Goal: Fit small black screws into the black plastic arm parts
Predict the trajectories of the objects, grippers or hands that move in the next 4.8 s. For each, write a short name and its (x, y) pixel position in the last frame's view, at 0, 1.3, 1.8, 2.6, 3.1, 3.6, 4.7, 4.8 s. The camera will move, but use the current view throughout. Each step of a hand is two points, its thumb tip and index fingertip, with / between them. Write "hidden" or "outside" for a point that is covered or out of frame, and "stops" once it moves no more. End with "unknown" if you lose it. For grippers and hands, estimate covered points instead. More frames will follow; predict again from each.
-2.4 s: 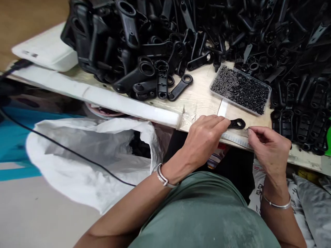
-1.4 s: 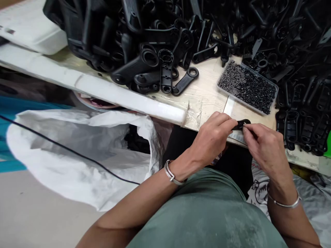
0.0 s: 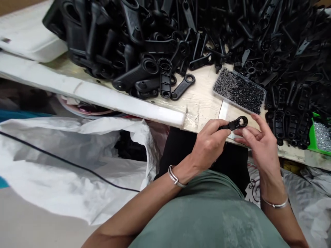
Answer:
black plastic arm with ring end: (233, 125) (300, 118) hidden hidden hidden hidden hidden hidden
black plastic arm with ring end: (183, 87) (183, 87) (186, 81) (229, 120) (229, 123) stops
left hand: (227, 131)/(231, 134) (216, 119)/(223, 116) (183, 88)/(184, 97) (218, 115)/(216, 123) (228, 129)/(225, 122) (227, 127)/(225, 124) stops
right hand: (243, 128)/(250, 116) (309, 116)/(308, 105) unknown

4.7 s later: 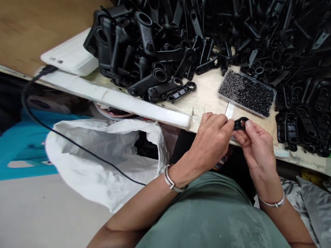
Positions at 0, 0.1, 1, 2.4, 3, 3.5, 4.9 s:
black plastic arm with ring end: (236, 125) (235, 124) (225, 118) (217, 118) (217, 118) (217, 118) (226, 121)
small black screw: hidden hidden hidden hidden (256, 113) (257, 116) (245, 124)
left hand: (232, 128)/(231, 127) (232, 128)/(230, 127) (220, 121)/(220, 122) (239, 89)/(243, 88) (256, 117)/(255, 110) (257, 121)/(255, 115) (221, 121)/(223, 122)
right hand: (245, 120)/(244, 122) (244, 119)/(242, 122) (239, 126)/(240, 119) (260, 99)/(262, 95) (257, 116)/(263, 111) (257, 120)/(258, 117) (249, 126)/(246, 126)

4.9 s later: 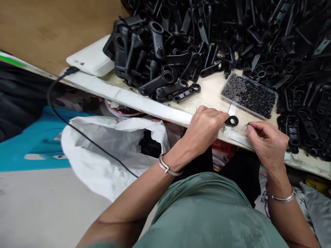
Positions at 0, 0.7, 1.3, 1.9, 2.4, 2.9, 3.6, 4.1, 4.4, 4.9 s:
black plastic arm with ring end: (228, 121) (228, 125) (227, 125) (227, 125) (226, 124) (226, 127) (228, 126) (237, 123) stops
small black screw: (246, 125) (236, 125) (235, 126) hidden hidden hidden hidden hidden hidden hidden
left hand: (223, 121)/(225, 122) (224, 127)/(229, 125) (225, 127)/(229, 125) (226, 128)/(230, 124) (222, 126)/(230, 127) (226, 128)/(231, 123) (227, 128)/(232, 123) (230, 96)/(231, 103) (229, 91)/(229, 100) (240, 97)/(239, 106)
right hand: (250, 127)/(247, 127) (239, 128)/(236, 128) (236, 128)/(234, 131) (238, 128)/(236, 132) (239, 127)/(236, 132) (238, 129)/(236, 131) (252, 122)/(250, 121) (248, 104)/(243, 105) (248, 105)/(246, 108) (262, 104)/(257, 105)

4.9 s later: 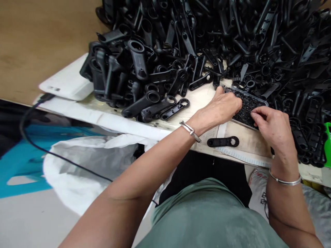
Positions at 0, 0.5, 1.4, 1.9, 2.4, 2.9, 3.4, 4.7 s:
small black screw: hidden hidden (248, 129) (244, 132) (243, 131) (242, 133) (241, 136) (234, 145)
left hand: (230, 109)/(230, 118) (234, 113)/(237, 114) (248, 133)/(247, 129) (245, 135)/(243, 132) (244, 136)/(241, 128) (241, 138)/(240, 127) (235, 138)/(245, 128) (219, 147)/(225, 143)
right hand: (253, 114)/(248, 115) (250, 117)/(245, 118) (251, 134)/(251, 127) (249, 137)/(249, 131) (245, 133)/(245, 130) (242, 137)/(244, 130) (242, 140)/(248, 131) (239, 148)/(235, 148)

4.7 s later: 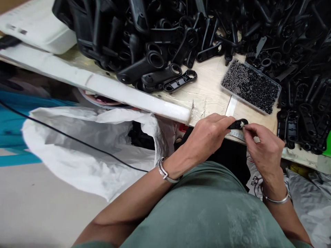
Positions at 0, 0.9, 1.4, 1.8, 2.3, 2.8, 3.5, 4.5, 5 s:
black plastic arm with ring end: (234, 125) (230, 125) (230, 125) (228, 124) (242, 126) (247, 124) (250, 129) outside hidden
black plastic arm with ring end: (180, 81) (180, 81) (180, 81) (180, 81) (180, 81) (180, 81) (180, 81) (180, 81) (189, 75)
left hand: (227, 128)/(233, 124) (227, 125)/(234, 124) (228, 126)/(234, 125) (224, 124)/(234, 123) (236, 128)/(241, 125) (242, 135)/(249, 132) (240, 132)/(247, 128) (200, 97)/(204, 95) (192, 79)/(193, 85)
right hand: (247, 130)/(243, 130) (245, 126)/(240, 125) (246, 127)/(241, 129) (244, 128)/(236, 131) (251, 127)/(260, 118) (249, 124)/(254, 117) (255, 125)/(254, 118) outside unknown

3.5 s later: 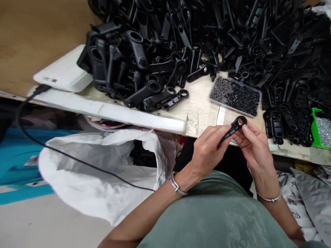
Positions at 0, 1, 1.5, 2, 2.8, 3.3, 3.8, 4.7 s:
black plastic arm with ring end: (232, 130) (317, 116) hidden hidden hidden hidden hidden hidden
black plastic arm with ring end: (175, 99) (175, 99) (180, 94) (203, 108) (217, 123) (219, 125) stops
left hand: (228, 134)/(232, 130) (190, 110)/(193, 108) (182, 97)/(184, 101) (207, 108)/(215, 103) (217, 126)/(219, 117) (219, 129)/(224, 119) (214, 108)/(213, 110) (222, 88)/(223, 95)
right hand: (239, 126)/(238, 121) (315, 121)/(317, 112) unknown

